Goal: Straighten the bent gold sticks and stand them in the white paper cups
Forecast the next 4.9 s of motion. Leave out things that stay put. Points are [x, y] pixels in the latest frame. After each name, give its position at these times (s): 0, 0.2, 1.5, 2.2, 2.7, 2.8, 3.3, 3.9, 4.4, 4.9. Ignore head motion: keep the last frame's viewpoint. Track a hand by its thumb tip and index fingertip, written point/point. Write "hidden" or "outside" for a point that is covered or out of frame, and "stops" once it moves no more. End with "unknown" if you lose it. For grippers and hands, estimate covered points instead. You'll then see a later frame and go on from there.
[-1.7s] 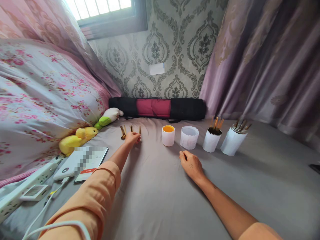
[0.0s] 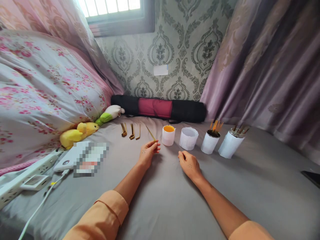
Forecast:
bent gold stick: [151, 135] [153, 136] [162, 132] [182, 132] [181, 147] [183, 149] [185, 150] [185, 150] [187, 149] [188, 149]
left hand: [158, 143]/[158, 141] [159, 144]/[160, 142] [162, 150]/[166, 147] [164, 153]/[168, 149] [166, 156]/[170, 152] [167, 157]/[171, 153] [167, 157]/[171, 155] [166, 155]/[169, 154] [168, 152]/[169, 154] [171, 154]/[172, 157]
right hand: [181, 152]/[179, 158] [180, 152]/[179, 159] [180, 153]/[178, 156] [179, 152]/[177, 153] [179, 151]/[176, 150] [179, 150]/[177, 151] [180, 150]/[177, 152] [182, 150]/[179, 151] [183, 149]/[180, 152] [185, 149]/[182, 151]

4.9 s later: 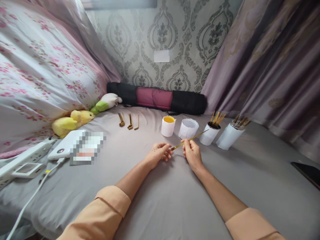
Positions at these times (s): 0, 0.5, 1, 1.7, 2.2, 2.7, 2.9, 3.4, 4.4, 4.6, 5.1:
bent gold stick: [189, 139] [189, 139] [186, 143] [187, 144] [186, 145] [186, 145] [188, 145] [189, 147] [189, 147] [189, 147] [204, 142]
left hand: [171, 144]/[172, 147] [174, 149]/[176, 151] [176, 153]/[177, 152] [175, 154]/[176, 153] [174, 154]/[175, 153] [173, 154]/[175, 153] [173, 154]/[175, 153] [174, 155]/[175, 153] [173, 154]/[174, 153] stops
right hand: [186, 139]/[182, 142] [186, 140]/[182, 144] [187, 140]/[182, 144] [190, 139]/[185, 143] [200, 136]/[193, 140] [210, 133]/[203, 137] [212, 134]/[205, 137] [210, 136]/[206, 139] [210, 138]/[208, 141] [210, 138]/[208, 141] [229, 132]/[226, 137]

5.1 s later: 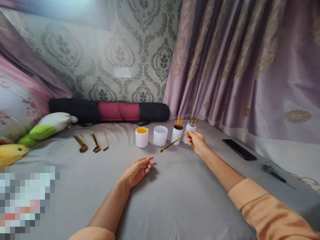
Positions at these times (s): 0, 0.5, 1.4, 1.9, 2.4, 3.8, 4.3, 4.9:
bent gold stick: [174, 142] [185, 135] [194, 118] [189, 119] [187, 121] [181, 122] stops
right hand: [188, 130]/[187, 133] [199, 123]/[198, 126] [209, 105]/[206, 109] [201, 106]/[198, 109] [193, 110]/[191, 113] [184, 117]/[183, 123] [184, 118]/[183, 121] [187, 115]/[186, 121]

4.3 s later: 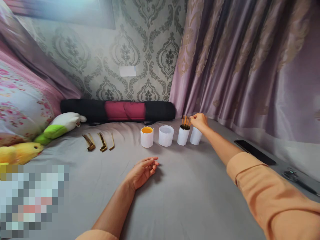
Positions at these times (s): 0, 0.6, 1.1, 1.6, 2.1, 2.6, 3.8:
right hand: [191, 117]/[191, 121] [194, 115]/[194, 121] [197, 112]/[196, 118] [200, 112]/[197, 115] [199, 115]/[195, 120] [190, 127]/[186, 132] [164, 145]/[162, 151]

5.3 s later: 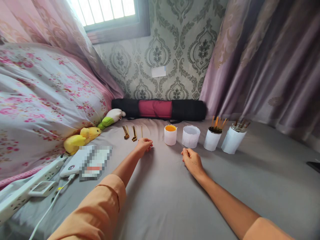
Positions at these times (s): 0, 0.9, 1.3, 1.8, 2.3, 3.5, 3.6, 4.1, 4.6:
left hand: [154, 142]/[153, 143] [139, 139]/[141, 139] [140, 139]/[141, 139] [141, 139]/[142, 140] [140, 140]/[142, 140] [141, 138]/[142, 139] [141, 138]/[142, 139] [141, 138]/[142, 138] [144, 135]/[145, 135]

